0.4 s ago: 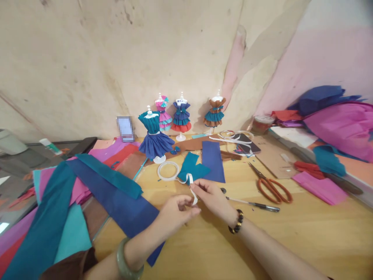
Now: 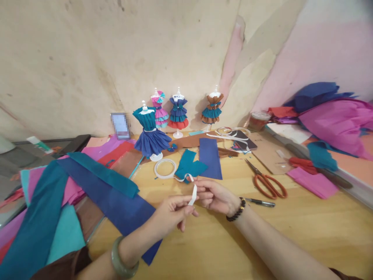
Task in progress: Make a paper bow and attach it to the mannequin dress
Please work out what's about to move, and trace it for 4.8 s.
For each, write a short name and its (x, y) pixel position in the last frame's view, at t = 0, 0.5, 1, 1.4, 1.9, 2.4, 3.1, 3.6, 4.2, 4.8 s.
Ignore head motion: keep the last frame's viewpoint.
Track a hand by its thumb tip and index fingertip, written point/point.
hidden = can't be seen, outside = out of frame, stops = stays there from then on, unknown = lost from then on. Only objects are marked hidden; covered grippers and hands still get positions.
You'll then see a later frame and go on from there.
white tape strip: (194, 189) (190, 184) (189, 192) (190, 188) (188, 194) (186, 201) (185, 191) (178, 187) (179, 195) (181, 199)
small metal thread snips: (203, 194) (203, 194) (203, 194) (203, 194) (203, 194) (203, 194) (203, 194) (207, 194) (195, 194) (193, 196)
left hand: (195, 208)/(200, 200) (191, 199)/(193, 191) (193, 200)/(195, 192) (186, 189)/(182, 186) (194, 198)/(189, 188) (193, 196)/(189, 200) (183, 187)/(181, 190) (176, 182)/(176, 184) (180, 187)/(181, 191) (182, 191)/(183, 195)
right hand: (193, 184)/(194, 183) (199, 174)/(201, 169) (193, 190)/(190, 193) (193, 182)/(194, 186) (188, 188)/(192, 192) (188, 190)/(185, 186) (207, 168)/(203, 167) (218, 198)/(206, 193) (196, 192)/(192, 189) (194, 193)/(190, 190)

